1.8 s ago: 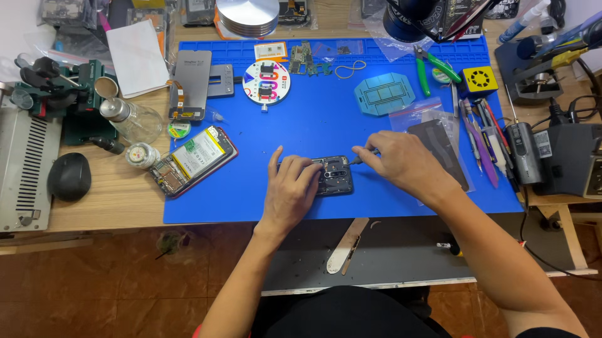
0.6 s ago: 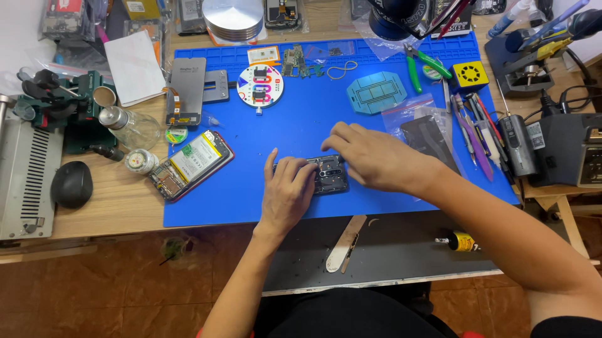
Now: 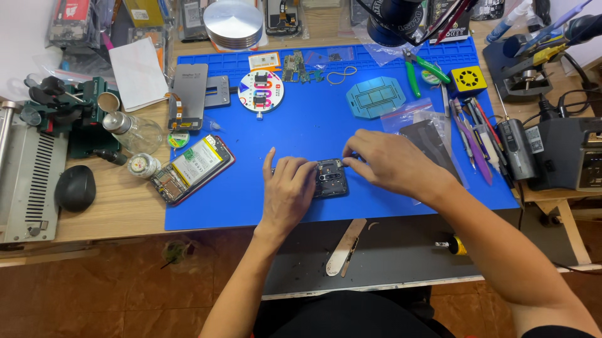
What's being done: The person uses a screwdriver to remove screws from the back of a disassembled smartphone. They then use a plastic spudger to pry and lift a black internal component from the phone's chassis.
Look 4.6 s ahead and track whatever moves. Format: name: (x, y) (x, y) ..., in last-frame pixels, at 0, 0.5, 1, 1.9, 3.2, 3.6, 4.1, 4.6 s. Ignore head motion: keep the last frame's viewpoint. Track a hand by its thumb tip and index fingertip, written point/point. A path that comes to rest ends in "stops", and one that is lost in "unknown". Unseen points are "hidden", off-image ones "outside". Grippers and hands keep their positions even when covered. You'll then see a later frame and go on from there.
gray precision screwdriver: (354, 158) (346, 160) (355, 154) (342, 165) (324, 160) (335, 156) (350, 150) (370, 141)
left hand: (313, 172)/(315, 163) (324, 170)/(325, 163) (330, 168)/(327, 164) (312, 144)/(313, 141) (311, 168)/(315, 162) (310, 170)/(314, 163) (311, 168)/(316, 160) (316, 143)/(311, 141)
right hand: (346, 162)/(351, 155) (335, 167)/(340, 146) (350, 158)/(345, 145) (332, 167)/(330, 154) (327, 165)/(328, 154) (327, 179)/(326, 153) (339, 157)/(337, 145) (367, 141)/(368, 134)

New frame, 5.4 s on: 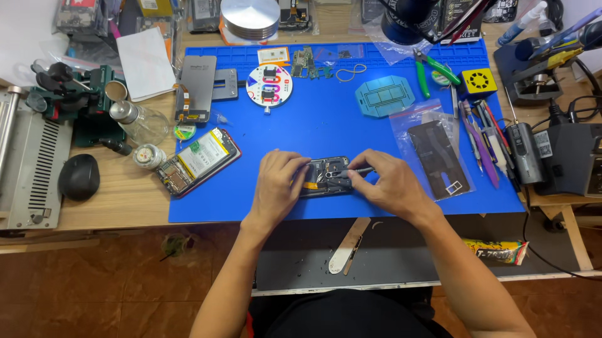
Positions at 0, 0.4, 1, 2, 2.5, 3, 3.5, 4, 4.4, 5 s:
gray precision screwdriver: (360, 171) (353, 173) hidden hidden (348, 169) (383, 160) (369, 173) (377, 181) (378, 181) hidden
left hand: (306, 167)/(309, 161) (307, 173)/(309, 166) (319, 189)/(322, 183) (323, 191)/(323, 186) (326, 190)/(320, 176) (321, 132)/(322, 129) (323, 165)/(328, 156) (319, 176)/(324, 166) stops
right hand: (348, 174)/(351, 170) (344, 175)/(348, 171) (324, 171)/(332, 167) (335, 188)/(318, 170) (344, 177)/(341, 164) (383, 157)/(385, 153) (367, 170)/(368, 168) (376, 179)/(378, 178) (369, 180)/(373, 180) (346, 169)/(364, 166)

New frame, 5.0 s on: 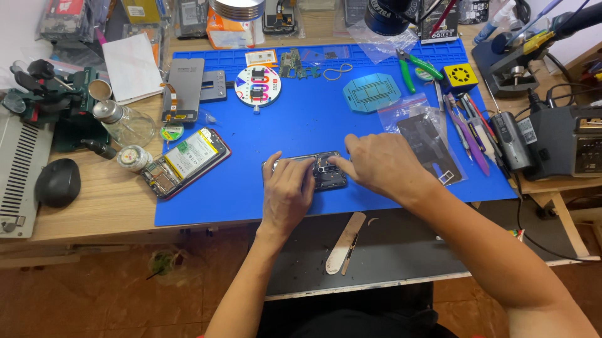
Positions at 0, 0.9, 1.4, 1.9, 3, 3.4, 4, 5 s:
gray precision screwdriver: hidden hidden hidden (340, 153) (355, 171) (350, 172) (336, 172) hidden
left hand: (310, 169)/(314, 159) (312, 169)/(315, 161) (309, 169)/(314, 161) (310, 170)/(314, 161) (310, 131)/(308, 128) (309, 142)/(312, 134) (307, 175)/(313, 165) (322, 187)/(316, 181)
right hand: (339, 158)/(357, 155) (340, 180)/(342, 153) (339, 171)/(345, 150) (344, 161)/(349, 151) (351, 171)/(350, 164) (339, 172)/(342, 171) (326, 174)/(336, 171) (325, 191)/(316, 168)

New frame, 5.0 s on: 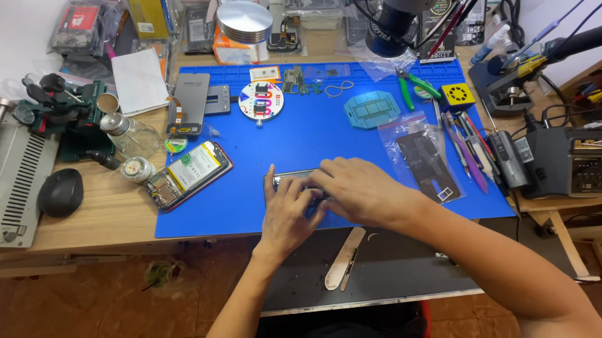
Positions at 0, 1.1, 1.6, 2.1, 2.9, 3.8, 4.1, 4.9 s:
gray precision screwdriver: hidden hidden hidden (367, 155) (370, 158) (358, 189) (357, 188) hidden
left hand: (322, 201)/(317, 195) (324, 200)/(320, 196) (325, 200)/(321, 196) (325, 199)/(321, 198) (302, 146)/(307, 137) (311, 206)/(322, 199) (310, 207)/(322, 199) (329, 203)/(327, 198)
right hand: (325, 205)/(317, 183) (329, 204)/(320, 181) (329, 194)/(328, 177) (363, 157)/(363, 145) (369, 158)/(369, 154) (350, 187)/(357, 185) (345, 187)/(352, 185) (332, 194)/(341, 179)

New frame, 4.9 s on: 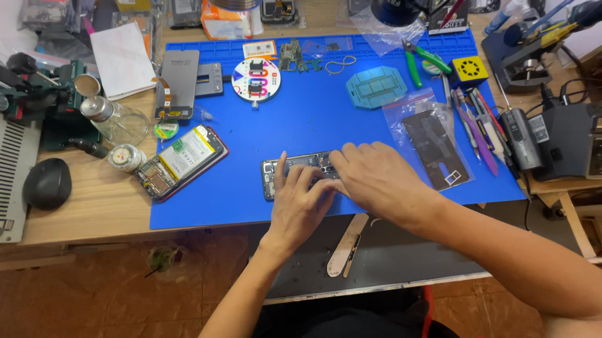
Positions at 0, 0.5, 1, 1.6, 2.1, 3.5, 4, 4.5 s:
gray precision screwdriver: hidden hidden hidden hidden (368, 166) (353, 176) stops
right hand: (334, 181)/(343, 164) (335, 190)/(333, 168) (332, 191)/(334, 160) (348, 188)/(333, 171) (363, 171)/(363, 160) (353, 190)/(349, 167) (348, 183)/(351, 160) (352, 173)/(355, 159)

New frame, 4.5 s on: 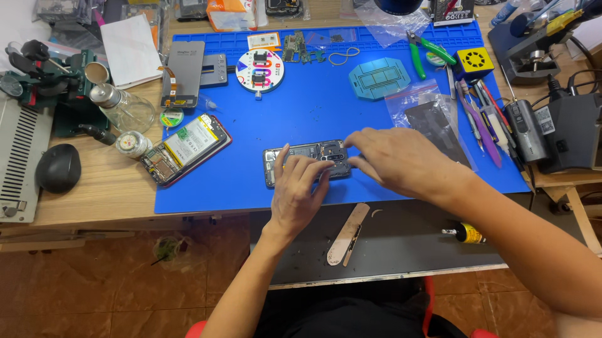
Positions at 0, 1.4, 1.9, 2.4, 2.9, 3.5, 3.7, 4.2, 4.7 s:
gray precision screwdriver: (356, 161) (380, 143) (382, 145) (369, 160) (366, 161) (345, 161) (336, 165) (337, 158) (332, 155)
left hand: (326, 172)/(331, 161) (319, 129)/(315, 126) (313, 109)/(313, 107) (319, 153)/(324, 147) (316, 172)/(323, 166) (316, 175)/(326, 169) stops
right hand: (351, 160)/(355, 146) (382, 138)/(382, 136) (381, 142)/(381, 139) (363, 157)/(365, 155) (361, 158)/(366, 155) (340, 160)/(348, 155) (341, 165)/(339, 163) (339, 162)/(345, 149) (336, 156)/(341, 147)

